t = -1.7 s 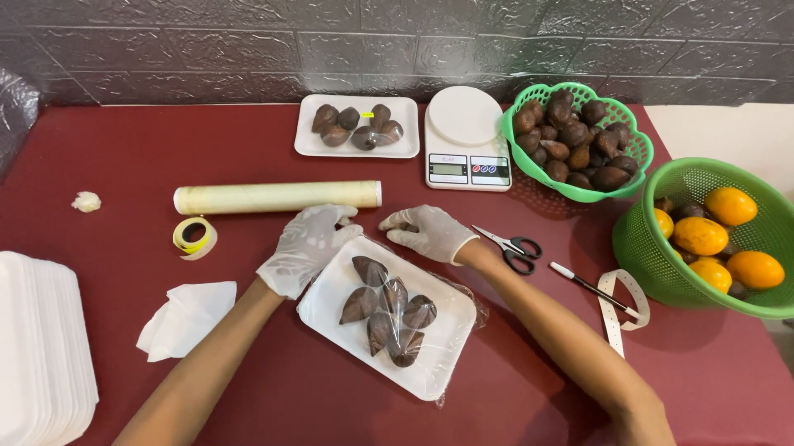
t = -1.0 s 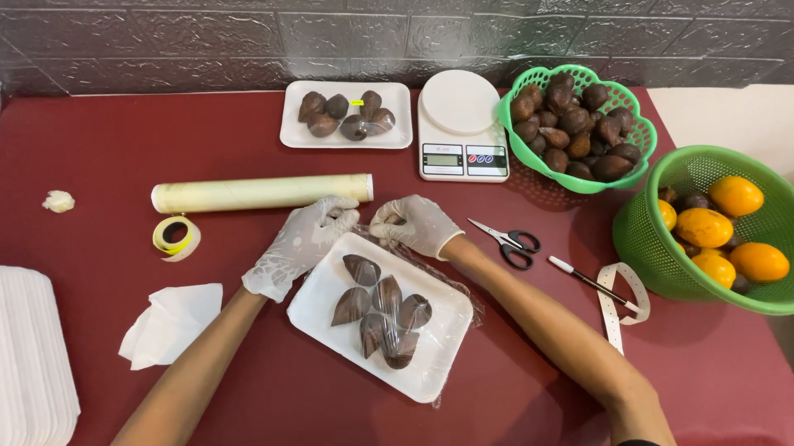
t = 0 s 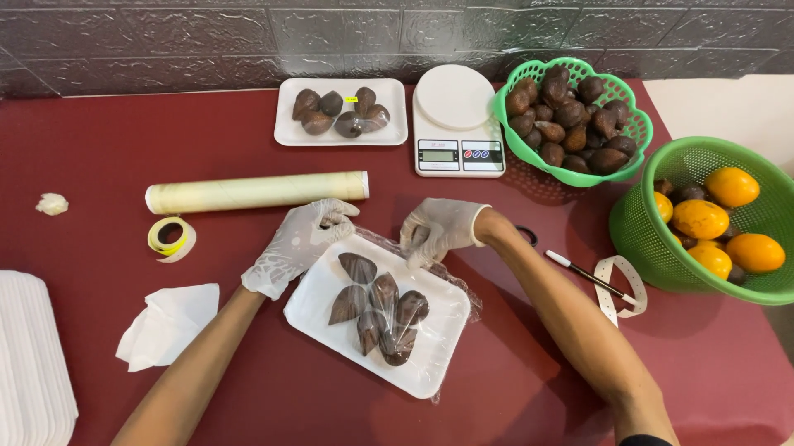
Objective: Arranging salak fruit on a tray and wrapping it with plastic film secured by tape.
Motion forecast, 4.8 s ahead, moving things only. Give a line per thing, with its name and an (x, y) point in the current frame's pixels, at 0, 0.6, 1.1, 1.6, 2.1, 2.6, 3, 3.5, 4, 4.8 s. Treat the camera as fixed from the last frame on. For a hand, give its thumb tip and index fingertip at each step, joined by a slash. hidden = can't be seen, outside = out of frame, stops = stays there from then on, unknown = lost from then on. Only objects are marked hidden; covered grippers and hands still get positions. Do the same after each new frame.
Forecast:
white foam tray of salak fruit covered in plastic film: (377, 315) (375, 312) (373, 308) (375, 307) (374, 296) (375, 288) (371, 278) (363, 285) (355, 284) (345, 281)
left hand: (351, 226)/(355, 213) (348, 228)/(349, 213) (328, 219)/(326, 221) (312, 236)/(309, 240) (295, 266)/(300, 260) (313, 251)/(302, 246) (302, 245)/(297, 244) (290, 263)/(291, 263) (269, 278)/(266, 303) (263, 281)/(257, 307)
right hand: (410, 270)/(403, 250) (437, 278)/(427, 260) (443, 274)/(435, 259) (447, 279)/(441, 264) (439, 256)/(436, 243) (448, 257)/(439, 233) (445, 245)/(439, 229) (437, 250)/(431, 231) (419, 235)/(414, 223) (413, 226)/(404, 210)

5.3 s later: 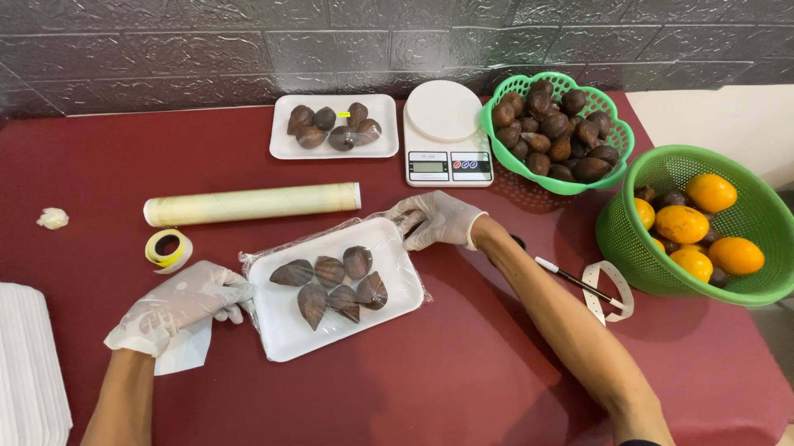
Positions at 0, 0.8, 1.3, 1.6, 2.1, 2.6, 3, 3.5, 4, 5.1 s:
white foam tray of salak fruit covered in plastic film: (335, 287) (333, 283) (333, 282) (334, 280) (333, 281) (333, 281) (337, 281) (337, 291) (356, 307) (351, 289)
left hand: (249, 294)/(245, 317) (248, 297)/(250, 322) (250, 300)/(252, 323) (247, 299)/(252, 322) (249, 307)/(248, 332) (247, 246)/(240, 240) (284, 255)/(284, 247) (275, 322)/(282, 326) (354, 400)/(323, 427) (284, 253)/(283, 241)
right hand: (404, 250)/(386, 224) (403, 248)/(391, 220) (399, 250)/(393, 221) (405, 249)/(392, 222) (397, 242)/(397, 220) (416, 265)/(405, 218) (412, 261)/(403, 226) (413, 213)/(415, 202) (428, 303)/(446, 294) (422, 253)/(409, 231)

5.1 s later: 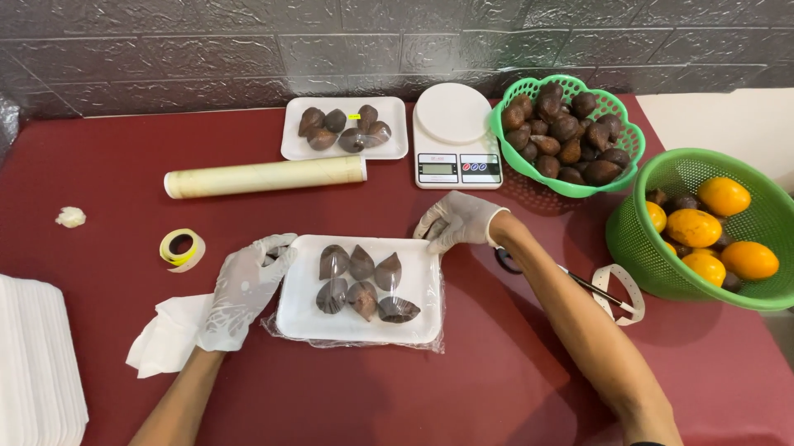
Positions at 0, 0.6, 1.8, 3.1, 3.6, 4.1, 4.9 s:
white foam tray of salak fruit covered in plastic film: (360, 290) (352, 282) (345, 258) (350, 262) stops
left hand: (294, 253)/(293, 241) (276, 252)/(279, 245) (275, 214)/(298, 231) (266, 230)/(295, 240) (272, 227)/(301, 239) (271, 222)/(314, 233) (281, 215)/(319, 229)
right hand: (430, 255)/(417, 233) (418, 239)/(408, 224) (406, 210)/(399, 196) (418, 197)/(396, 212) (400, 202)/(402, 209) (396, 200)/(395, 213) (399, 195)/(396, 210)

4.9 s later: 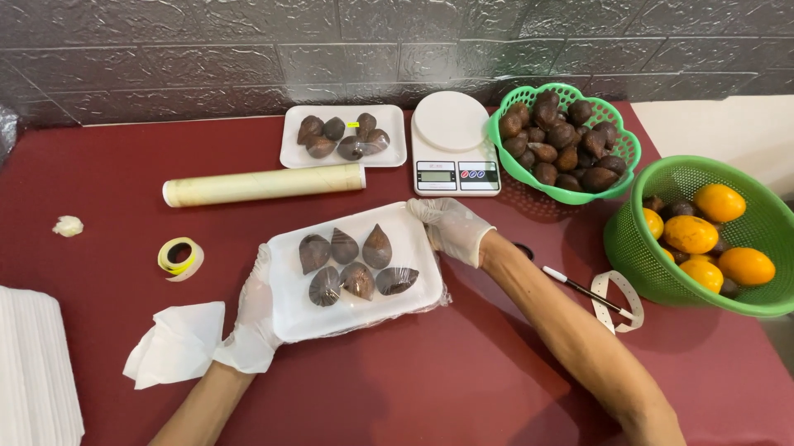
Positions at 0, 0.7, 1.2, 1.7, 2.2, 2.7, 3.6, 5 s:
white foam tray of salak fruit covered in plastic film: (355, 271) (351, 260) (341, 252) (344, 253) (345, 254) (345, 254) (354, 263) (347, 254)
left hand: (281, 224)/(319, 237) (264, 225)/(301, 235) (248, 223)/(286, 231) (250, 225)/(288, 229) (246, 234)/(288, 233) (249, 232)/(289, 233) (259, 232)/(311, 226) (260, 227)/(294, 229)
right hand: (398, 203)/(396, 217) (404, 184)/(394, 200) (402, 201)/(403, 215) (399, 202)/(397, 199) (399, 200)/(391, 191) (404, 194)/(393, 206) (390, 198)/(387, 218) (403, 190)/(393, 195)

